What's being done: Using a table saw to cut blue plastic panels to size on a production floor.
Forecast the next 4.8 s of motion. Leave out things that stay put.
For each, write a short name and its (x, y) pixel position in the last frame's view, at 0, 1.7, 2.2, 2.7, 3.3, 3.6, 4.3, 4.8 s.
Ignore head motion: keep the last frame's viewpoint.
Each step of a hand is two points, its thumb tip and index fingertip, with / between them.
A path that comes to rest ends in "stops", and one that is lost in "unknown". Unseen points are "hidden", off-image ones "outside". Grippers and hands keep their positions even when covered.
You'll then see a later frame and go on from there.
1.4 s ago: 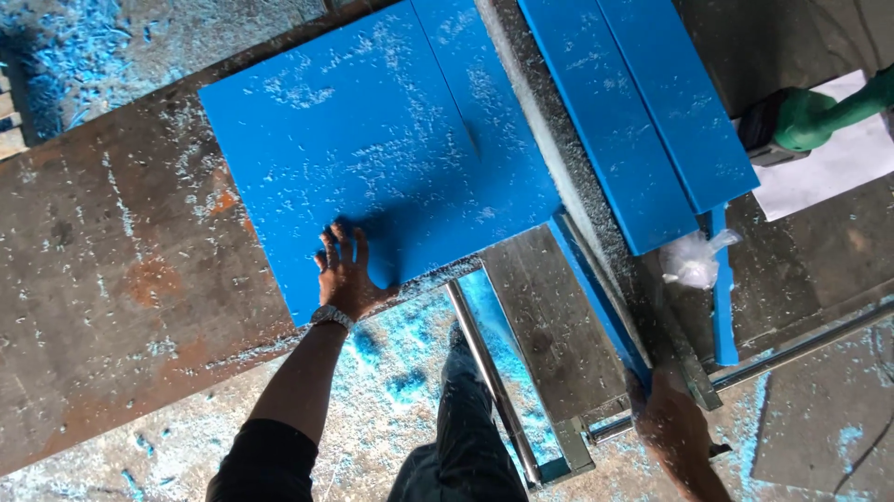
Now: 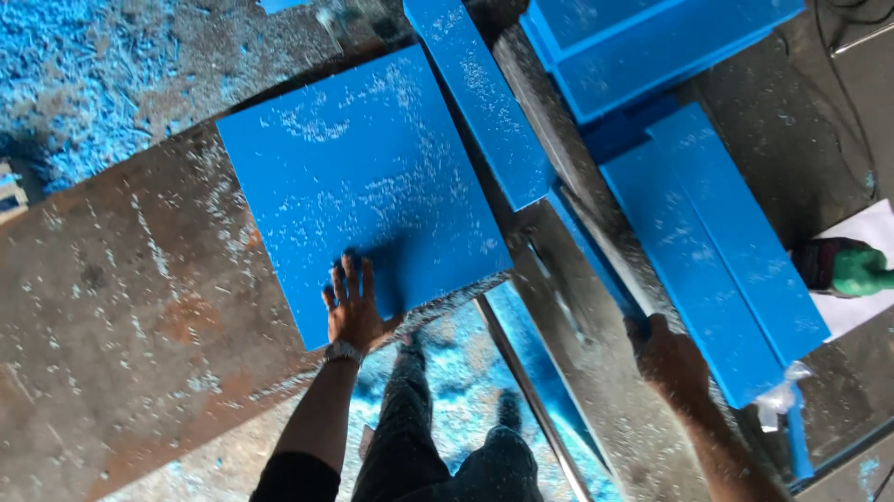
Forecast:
large blue plastic panel: (363, 192) hidden hidden (316, 199) (339, 173) (328, 198) (344, 273) (390, 353)
blue plastic push stick: (598, 261) (321, 181) stops
wide blue plastic strip: (479, 98) outside (711, 15) (646, 19) (662, 12) (662, 12) (662, 12) hidden
rusty metal sliding saw table: (161, 300) (152, 71) (152, 71) (152, 71) (56, 231) (64, 276) (102, 360) (156, 449)
right hand: (629, 326)/(652, 341) outside outside (664, 8)/(695, 8) (403, 172)/(457, 155) (400, 203)/(455, 180) (435, 342)/(476, 297) (509, 453)/(526, 411)

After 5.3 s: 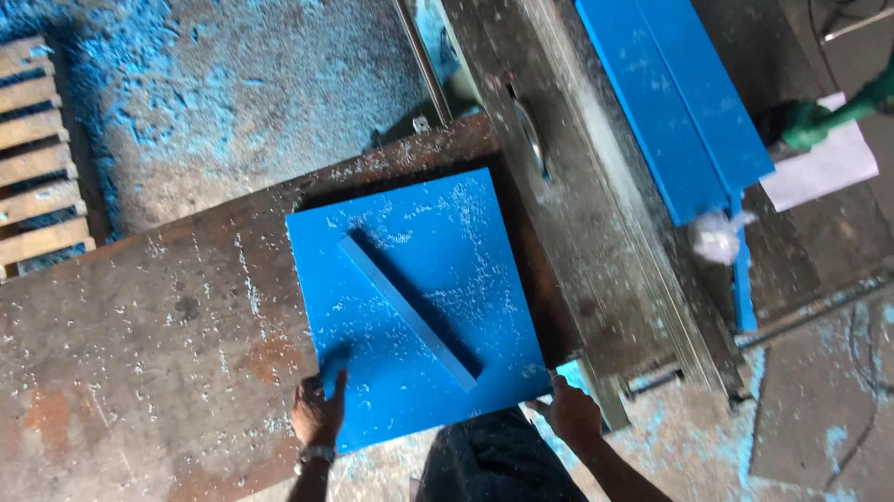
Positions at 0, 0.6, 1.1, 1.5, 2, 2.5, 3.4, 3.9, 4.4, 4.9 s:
large blue plastic panel: (416, 307) (467, 338) (502, 318) (498, 318) (515, 331) (523, 304) (537, 292) (552, 271) (535, 260) (536, 264)
blue plastic push stick: (409, 311) (409, 311) (409, 311) (409, 311) (409, 311) (409, 311) (409, 311) (527, 271) (614, 355) (719, 437)
rusty metal sliding saw table: (189, 356) (239, 416) (252, 386) stops
left hand: (345, 370)/(321, 378) (392, 385)/(378, 373) (429, 365)/(419, 355) (426, 363)/(415, 358) (425, 344)/(417, 344) (436, 314)/(420, 311) (452, 297)/(433, 294) (508, 336)/(479, 300) (541, 394)/(505, 345) (526, 390)/(504, 346)
right hand: (529, 401)/(557, 383) (596, 414)/(604, 440) (617, 271)/(631, 259) (608, 244)/(626, 211) (646, 397)/(642, 416) (651, 368)/(644, 382) (647, 365)/(644, 377) (573, 335)/(594, 308) (659, 445)/(659, 432) outside

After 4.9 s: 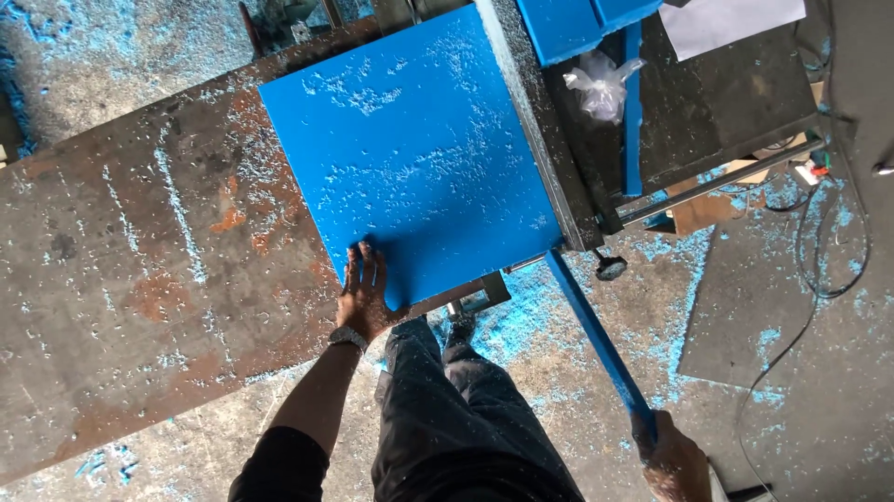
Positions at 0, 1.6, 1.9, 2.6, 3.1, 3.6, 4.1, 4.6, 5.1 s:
large blue plastic panel: (415, 165) (407, 144) (400, 132) (372, 81) (352, 28) outside outside outside outside
blue plastic push stick: (601, 343) (588, 320) (581, 306) (550, 245) (522, 182) (505, 117) (499, 105) (484, 84) outside
rusty metal sliding saw table: (98, 293) (67, 262) (57, 250) (21, 193) (0, 140) outside outside outside outside
left hand: (409, 298)/(378, 250) (398, 283)/(369, 228) (395, 271)/(359, 212) (370, 229)/(334, 165) (350, 189)/(311, 121) (336, 143)/(294, 75) (328, 128)/(288, 57) (318, 110)/(278, 42) (281, 50)/outside
right hand: (638, 428)/(649, 432) (610, 399)/(620, 397) (606, 383)/(620, 385) (586, 334)/(600, 347) (566, 286)/(581, 290) (549, 236)/(562, 240) (542, 220)/(553, 226) (526, 195)/(540, 207) (490, 86)/(507, 103)

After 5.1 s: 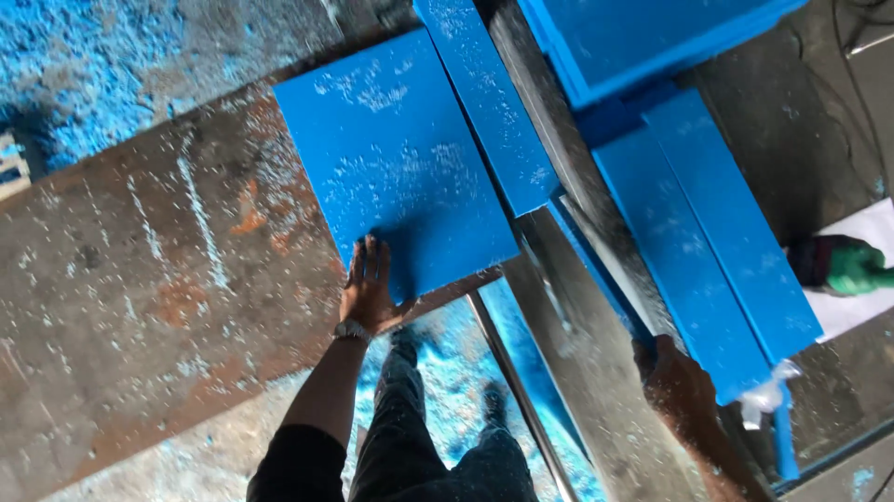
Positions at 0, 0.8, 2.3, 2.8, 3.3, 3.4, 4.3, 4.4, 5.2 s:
large blue plastic panel: (395, 170) (336, 137) hidden hidden (358, 155) (348, 148) (323, 220) (314, 222) (359, 319)
blue plastic push stick: (601, 276) (326, 132) (319, 118) stops
wide blue plastic strip: (485, 98) (451, 30) outside outside outside outside outside outside hidden
rusty metal sliding saw table: (133, 300) (63, 212) (151, 66) (151, 66) (151, 66) (151, 66) (26, 276) (38, 295) (150, 410)
left hand: (417, 291)/(381, 243) (338, 261)/(302, 207) unknown
right hand: (639, 348)/(654, 361) (376, 226)/(385, 222) outside outside (441, 103)/(449, 96) (396, 127)/(423, 106) (374, 231)/(398, 190) (372, 252)/(398, 210) (445, 443)/(469, 382)

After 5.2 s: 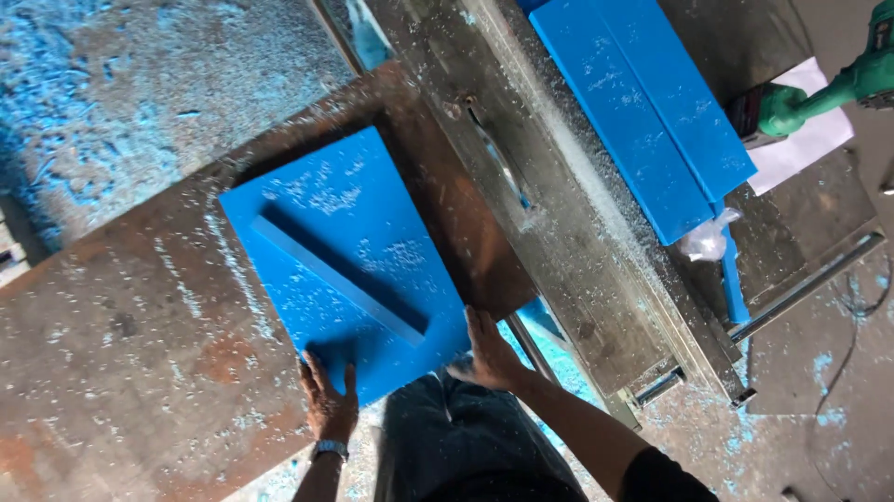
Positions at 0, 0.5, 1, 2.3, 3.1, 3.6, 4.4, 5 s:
large blue plastic panel: (349, 265) (430, 371) (461, 428) (517, 388) (526, 402) (573, 376) (589, 349) (590, 338)
rusty metal sliding saw table: (161, 363) outside outside outside stops
left hand: (349, 370)/(304, 354) (424, 470)/(383, 458) (435, 494)/(400, 484) (503, 467)/(467, 455) (483, 431)/(458, 419) (527, 413)/(499, 393) (540, 377)/(510, 360) (539, 362)/(509, 340)
right hand: (449, 366)/(463, 308) (548, 457)/(546, 413) outside/(586, 489) (600, 279)/(618, 247) (638, 471)/(631, 454) (678, 426)/(684, 453) (694, 418)/(690, 420) (691, 419)/(691, 409)

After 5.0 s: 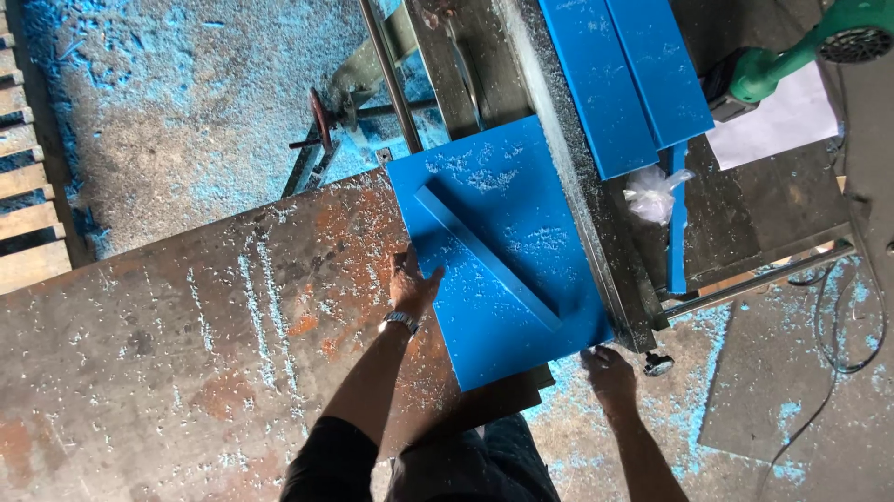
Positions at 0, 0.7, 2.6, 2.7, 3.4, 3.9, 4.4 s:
large blue plastic panel: (500, 254) (477, 208) (465, 198) (468, 201) (457, 171) (448, 153) (428, 112)
blue plastic push stick: (487, 258) (511, 271) hidden hidden hidden (599, 335) (584, 290)
rusty metal sliding saw table: (161, 376) (161, 376) (124, 353) (128, 357) (114, 326) (96, 301) (83, 262)
left hand: (442, 268)/(417, 241) (463, 329)/(443, 288) (460, 332)/(439, 284) (463, 327)/(444, 287) (450, 301)/(423, 253) (441, 280)/(414, 234) (427, 249)/(398, 198)
right hand: (584, 352)/(590, 346) (539, 333)/(544, 330) unknown

